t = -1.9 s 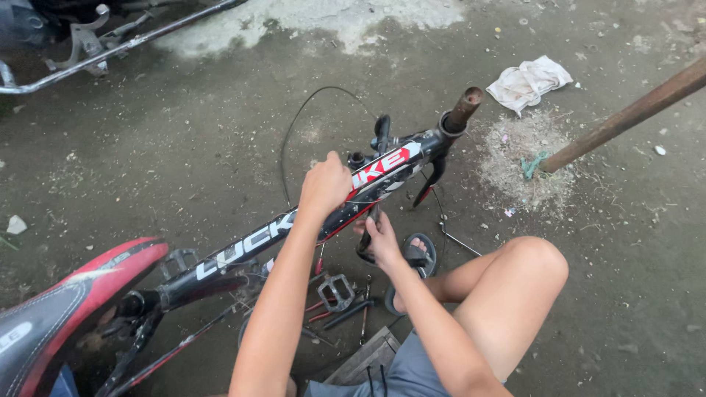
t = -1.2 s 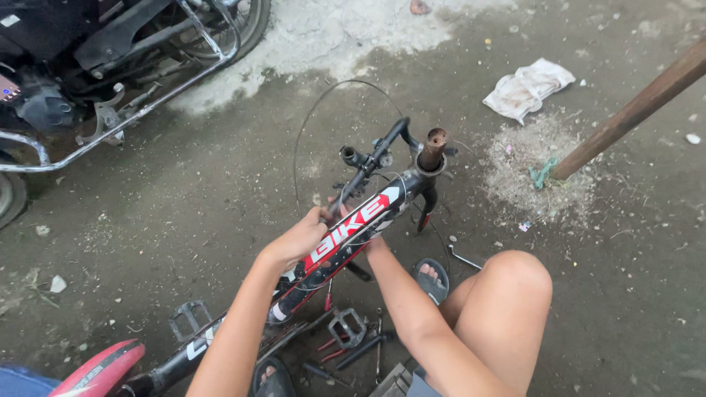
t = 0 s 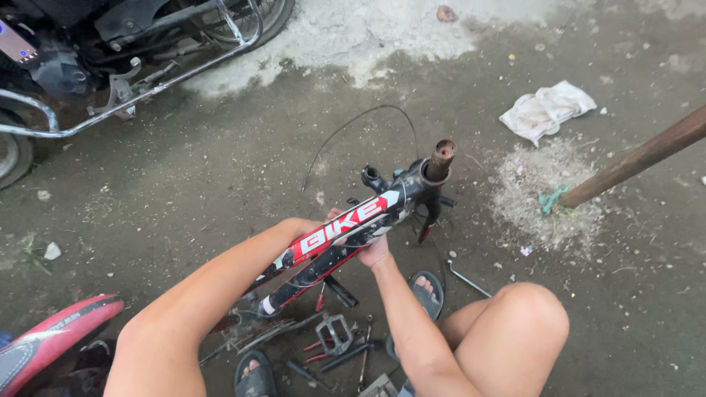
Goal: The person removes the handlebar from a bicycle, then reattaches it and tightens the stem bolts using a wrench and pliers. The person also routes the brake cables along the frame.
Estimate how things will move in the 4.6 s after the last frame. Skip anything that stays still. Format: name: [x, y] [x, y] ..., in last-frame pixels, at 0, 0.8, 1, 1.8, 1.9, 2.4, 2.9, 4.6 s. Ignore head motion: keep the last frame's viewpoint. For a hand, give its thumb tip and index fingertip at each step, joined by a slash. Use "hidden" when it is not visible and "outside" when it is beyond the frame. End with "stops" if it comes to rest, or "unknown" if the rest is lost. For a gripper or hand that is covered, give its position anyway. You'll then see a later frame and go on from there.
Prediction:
black and red bicycle frame: [285, 260] [307, 263] [303, 265] [298, 281] [295, 288] [295, 288] [295, 288] [264, 250]
black drop handlebar with stem and cables: [386, 187] [388, 189] [387, 189] [392, 179] [394, 181] [383, 195] [398, 192] [418, 121]
left hand: [344, 245]/[342, 244] [353, 241]/[352, 224] [346, 241]/[347, 224] [351, 221]/[346, 213] [351, 224]/[348, 214] [351, 234]/[352, 224] [360, 234]/[355, 233] [339, 219]/[339, 196]
right hand: [368, 212]/[336, 213] [401, 226]/[380, 217] [366, 232]/[372, 222] [357, 243]/[364, 234] [359, 274]/[375, 259] [363, 165]/[368, 143] [392, 185]/[394, 173] [409, 48]/[425, 38]

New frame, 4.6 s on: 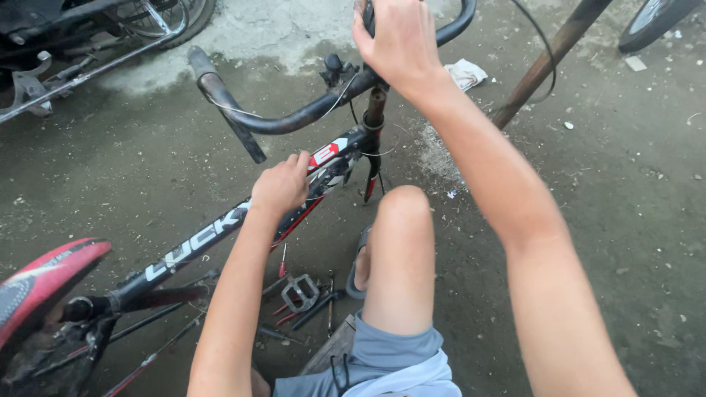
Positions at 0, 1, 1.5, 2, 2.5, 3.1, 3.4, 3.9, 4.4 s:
black and red bicycle frame: [237, 215] [237, 218] [234, 220] [224, 227] [246, 217] [247, 221] [252, 212] [246, 201] [249, 216]
black drop handlebar with stem and cables: [370, 77] hidden hidden [381, 79] [389, 93] [382, 90] [393, 54] [381, 38] [361, 30]
left hand: [305, 182]/[302, 161] [309, 186]/[304, 156] [310, 187]/[305, 154] [325, 184]/[307, 158] [329, 84]/[340, 82] [344, 162]/[319, 159] [347, 158]/[324, 160] [337, 150]/[315, 150] [339, 160]/[324, 159]

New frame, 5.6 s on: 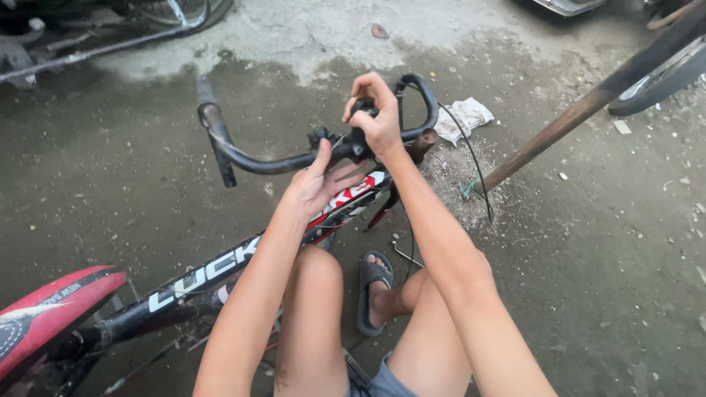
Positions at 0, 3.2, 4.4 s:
black and red bicycle frame: [245, 251] [265, 240] [243, 239]
black drop handlebar with stem and cables: [355, 146] [452, 117] hidden
left hand: [325, 144]/[346, 147] [350, 212]/[334, 190] [360, 202]/[348, 179]
right hand: [355, 117]/[355, 96] [681, 4]/[656, 12] unknown

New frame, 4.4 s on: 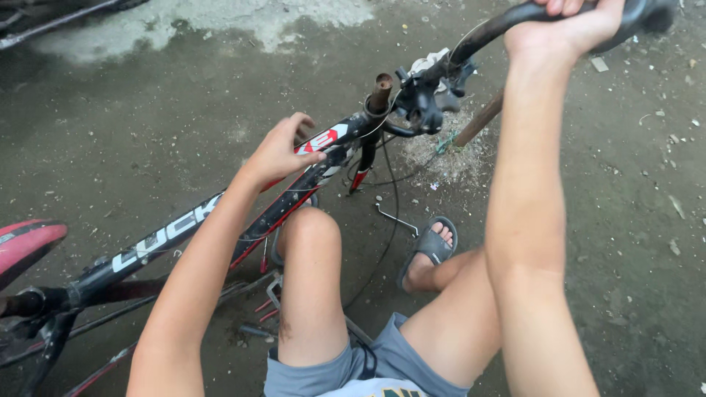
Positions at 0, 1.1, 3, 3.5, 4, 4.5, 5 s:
black and red bicycle frame: [210, 210] [202, 202] [221, 204] [232, 201] [222, 202] [216, 198] [219, 211]
black drop handlebar with stem and cables: hidden [416, 162] hidden hidden hidden [404, 95] [397, 106]
left hand: [325, 161]/[311, 139] [349, 165]/[314, 158] [358, 162]/[322, 151] [364, 158]/[328, 146] [357, 159]/[326, 140] [352, 151]/[338, 109] [367, 136]/[325, 79]

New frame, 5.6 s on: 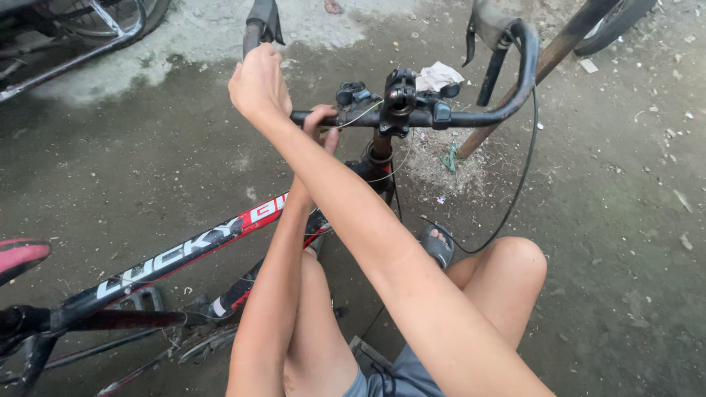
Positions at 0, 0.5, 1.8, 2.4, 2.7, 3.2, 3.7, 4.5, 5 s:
black drop handlebar with stem and cables: [395, 115] [396, 118] [388, 107] [390, 114] [387, 111] [381, 115] [383, 113] [371, 102] [371, 95]
left hand: [335, 131]/[330, 118] [320, 112]/[337, 112] [340, 102]/[386, 107] [338, 99]/[354, 80] [336, 98]/[352, 76] [332, 102]/[351, 82] [326, 98]/[359, 85] [376, 133]/[379, 128] [366, 183]/[333, 166]
right hand: [241, 65]/[264, 58] [250, 51]/[272, 45] [261, 97]/[286, 79] [259, 82]/[284, 69] [263, 80]/[285, 69] [488, 32]/[491, 53] [543, 25]/[549, 44] outside outside/[534, 12]

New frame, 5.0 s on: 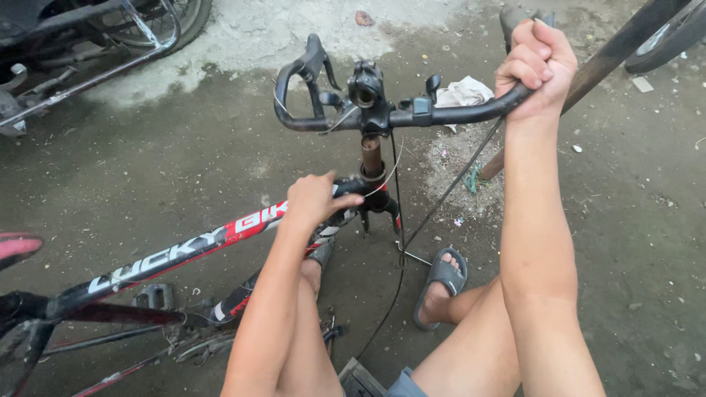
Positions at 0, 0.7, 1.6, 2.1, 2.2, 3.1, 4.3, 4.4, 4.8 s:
black and red bicycle frame: [214, 237] [223, 232] [220, 232] [221, 236] [220, 235] [222, 235] [253, 223] [241, 230] [217, 237]
black drop handlebar with stem and cables: [374, 117] [372, 109] [401, 146] [400, 141] [396, 139] [404, 138] [402, 146] [401, 150] [407, 151]
left hand: [363, 203]/[333, 183] [363, 201]/[326, 194] [364, 198]/[326, 201] [364, 192]/[340, 181] [369, 188]/[345, 175] [383, 165]/[383, 110] [315, 175]/[302, 173] [298, 185]/[282, 216] [274, 191]/[245, 237]
right hand: [542, 25]/[543, 43] [523, 4]/[524, 27] [509, 58]/[511, 73] [546, 65]/[539, 53] [545, 69]/[539, 55] [530, 96]/[542, 85] [533, 117]/[554, 98] [533, 118]/[552, 100] [528, 99]/[547, 93]

